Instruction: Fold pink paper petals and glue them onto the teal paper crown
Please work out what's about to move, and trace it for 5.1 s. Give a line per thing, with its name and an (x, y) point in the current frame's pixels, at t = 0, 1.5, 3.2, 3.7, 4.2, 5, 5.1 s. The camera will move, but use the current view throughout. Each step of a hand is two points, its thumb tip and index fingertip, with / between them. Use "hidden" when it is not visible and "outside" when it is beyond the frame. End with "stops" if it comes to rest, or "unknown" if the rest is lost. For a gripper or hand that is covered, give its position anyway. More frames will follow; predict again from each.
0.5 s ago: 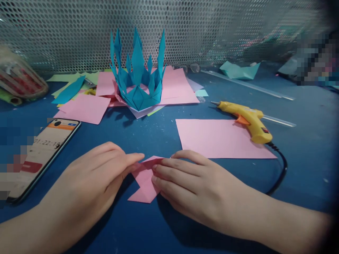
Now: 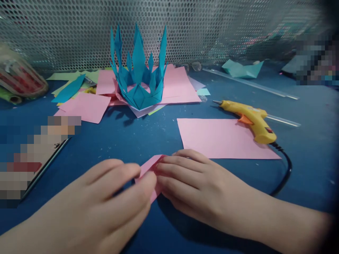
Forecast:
folded pink origami paper: (151, 177) (149, 179) (152, 182) (151, 181) (151, 184) (156, 181) (159, 181)
left hand: (148, 200)/(168, 199) (144, 212)/(162, 201) unknown
right hand: (183, 187)/(175, 184) (184, 187)/(170, 184) (184, 192)/(166, 188) (184, 194)/(165, 188) (182, 192)/(174, 195) (187, 178)/(169, 171) (183, 179)/(172, 172)

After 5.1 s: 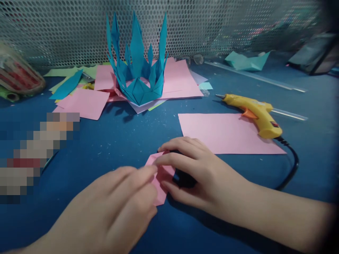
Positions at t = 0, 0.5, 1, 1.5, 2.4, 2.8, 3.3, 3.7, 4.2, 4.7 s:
folded pink origami paper: (159, 177) (148, 173) (144, 169) (146, 169) (154, 165) (150, 165) (151, 170) (151, 166) stops
left hand: (163, 195)/(174, 185) (163, 173)/(165, 167) (166, 165)/(168, 165) (158, 156)/(158, 165) (141, 167)/(171, 160) (156, 242)/(166, 175) (176, 240)/(172, 180) (165, 229)/(167, 188) (159, 192)/(164, 199) (164, 178)/(166, 182)
right hand: (184, 175)/(173, 168) (188, 167)/(185, 173) (175, 164)/(174, 168) (177, 159)/(178, 169) (196, 171)/(194, 173) (192, 176)/(195, 178) (182, 187)/(165, 163) (188, 184)/(178, 175) (189, 183)/(182, 182) (180, 177)/(181, 178)

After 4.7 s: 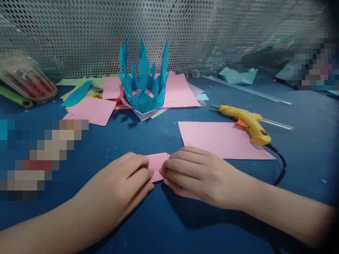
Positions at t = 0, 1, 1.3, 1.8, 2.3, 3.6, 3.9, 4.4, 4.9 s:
folded pink origami paper: (156, 167) (158, 167) (159, 166) (157, 167) (159, 167) (160, 173) stops
left hand: (170, 178)/(171, 183) (163, 169)/(169, 178) (161, 171)/(167, 182) (146, 191)/(158, 193) (144, 187)/(158, 190) (170, 166)/(167, 170) (171, 163)/(176, 165) (175, 173)/(179, 163) (165, 163)/(175, 170)
right hand: (184, 177)/(185, 179) (185, 166)/(189, 175) (186, 166)/(192, 175) (191, 168)/(177, 176) (200, 169)/(188, 183) (186, 157)/(175, 161) (186, 156)/(179, 165) (181, 165)/(177, 162) (183, 166)/(177, 167)

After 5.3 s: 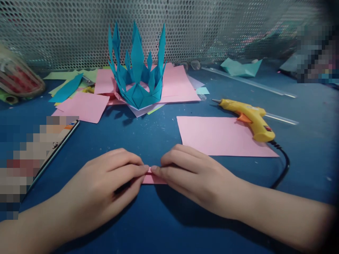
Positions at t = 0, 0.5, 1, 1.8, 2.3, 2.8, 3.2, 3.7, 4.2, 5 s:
folded pink origami paper: (153, 176) (151, 176) (152, 175) (152, 176) (152, 176) (157, 176) (149, 176) (147, 180) (148, 171) (162, 162)
left hand: (159, 171)/(167, 178) (153, 181)/(163, 179) (149, 208)/(169, 185) (150, 202)/(164, 182) (143, 203)/(162, 180) (143, 194)/(163, 183) (164, 183)/(168, 174) (167, 170)/(174, 163) (164, 166)/(171, 169) (160, 170)/(179, 178)
right hand: (181, 173)/(176, 177) (186, 178)/(185, 187) (189, 181)/(187, 188) (188, 177)/(189, 188) (196, 185)/(193, 197) (197, 173)/(194, 178) (188, 173)/(177, 172) (179, 187)/(164, 146) (179, 176)/(169, 155) (213, 159)/(216, 162)

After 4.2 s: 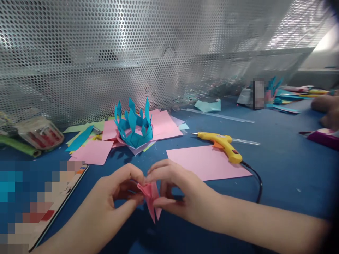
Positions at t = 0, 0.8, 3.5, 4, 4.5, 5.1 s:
folded pink origami paper: (151, 198) (159, 189) (163, 191) (162, 189) (158, 186) (150, 201)
right hand: (174, 201)/(164, 185) (188, 183)/(184, 183) (184, 186)/(179, 191) (183, 187)/(182, 189) (186, 186)/(175, 183) (182, 202)/(168, 197)

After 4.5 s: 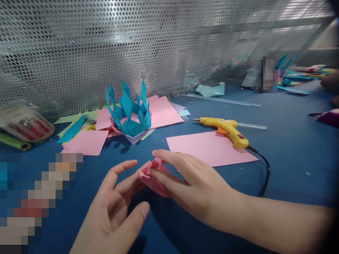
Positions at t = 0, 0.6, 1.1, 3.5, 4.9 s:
folded pink origami paper: (154, 178) (144, 195) (143, 197) (148, 215) (150, 214)
left hand: (175, 189)/(153, 166) (167, 176)/(146, 161) (164, 173)/(144, 159) (175, 198)/(169, 190) unknown
right hand: (185, 177)/(173, 173) (181, 195)/(166, 189) (180, 189)/(170, 171) (179, 211)/(189, 233) (179, 208)/(199, 224)

